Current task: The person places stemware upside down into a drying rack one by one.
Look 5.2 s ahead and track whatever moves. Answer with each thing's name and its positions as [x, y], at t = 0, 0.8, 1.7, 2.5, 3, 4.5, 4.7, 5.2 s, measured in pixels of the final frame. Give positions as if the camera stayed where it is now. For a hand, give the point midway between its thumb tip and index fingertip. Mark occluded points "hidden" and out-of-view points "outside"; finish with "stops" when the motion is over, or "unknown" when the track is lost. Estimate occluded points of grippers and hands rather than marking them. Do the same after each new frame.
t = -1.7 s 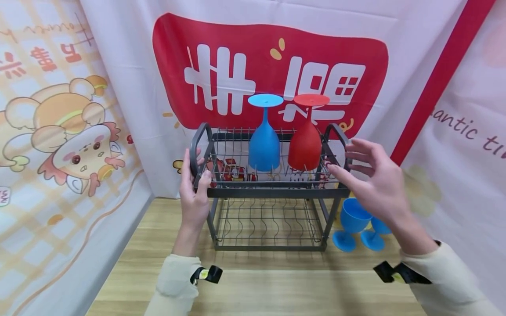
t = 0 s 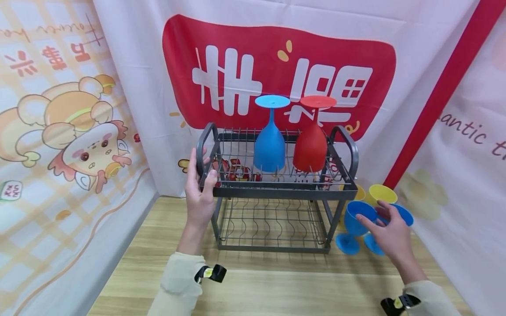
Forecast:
blue plastic goblet: [356, 226] [356, 226] [352, 223] [362, 231] [346, 236] [305, 242] [304, 243] [294, 241]
left hand: [201, 159] [201, 159] [201, 158] [201, 158] [201, 159] [197, 187] [209, 211] [264, 232]
right hand: [365, 206] [364, 212] [352, 219] [363, 225] [343, 233] [287, 241] [286, 242] [274, 240]

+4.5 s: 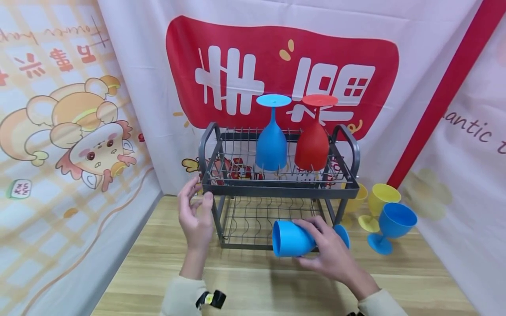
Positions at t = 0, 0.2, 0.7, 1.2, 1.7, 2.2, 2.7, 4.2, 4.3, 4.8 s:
blue plastic goblet: [304, 239] [303, 239] [291, 237] [290, 237] [282, 228] [287, 238] [283, 244] [294, 249] [295, 248] [308, 251]
left hand: [200, 186] [212, 210] [265, 231] [270, 236] [260, 232] [267, 242] [277, 249] [196, 170] [201, 163] [204, 160]
right hand: [289, 239] [288, 240] [276, 238] [276, 241] [287, 239] [286, 236] [281, 242] [290, 248] [291, 247] [305, 247]

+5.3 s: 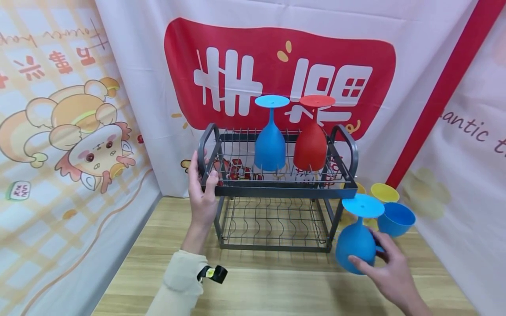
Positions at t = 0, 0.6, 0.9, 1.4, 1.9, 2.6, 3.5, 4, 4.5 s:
blue plastic goblet: [357, 241] [389, 223] [394, 182] [373, 146] [298, 138] [234, 129] [233, 134] stops
right hand: [352, 239] [386, 221] [391, 187] [368, 148] [295, 142] [231, 132] [231, 138] stops

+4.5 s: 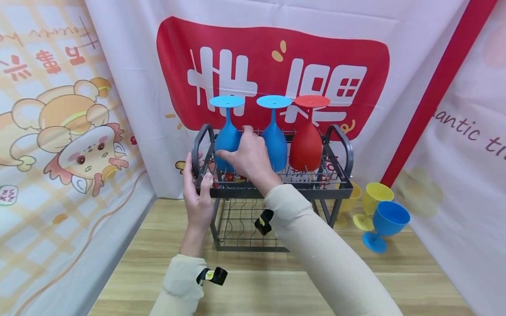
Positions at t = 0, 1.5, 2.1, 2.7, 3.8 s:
right hand: [226, 142] [315, 168] [380, 192] [400, 204] [390, 219]

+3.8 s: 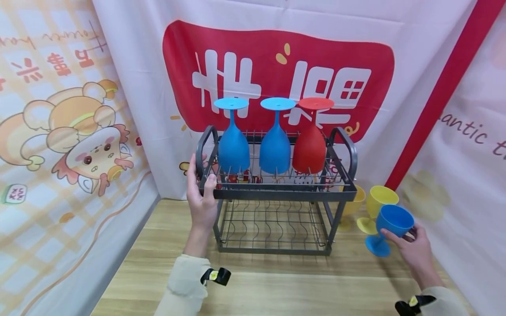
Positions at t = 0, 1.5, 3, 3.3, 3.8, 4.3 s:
blue plastic goblet: [391, 228] [378, 238] [312, 243] [303, 244] [297, 247] [292, 249]
left hand: [201, 163] [201, 163] [201, 163] [201, 163] [199, 177] [254, 236]
right hand: [394, 223] [376, 231] [297, 241] [285, 243] [278, 246] [274, 249]

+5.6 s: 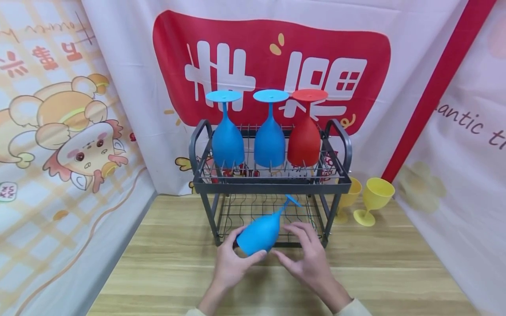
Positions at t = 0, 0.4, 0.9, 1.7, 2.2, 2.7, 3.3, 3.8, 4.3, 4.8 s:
blue plastic goblet: [265, 231] [274, 233] [276, 241] [289, 244] [289, 244] [291, 237] [302, 207] stops
left hand: [253, 238] [262, 241] [272, 247] [205, 226] [215, 225] stops
right hand: [274, 238] [275, 235] [274, 243] [285, 244] [286, 242] [289, 235] [298, 207] [297, 205] stops

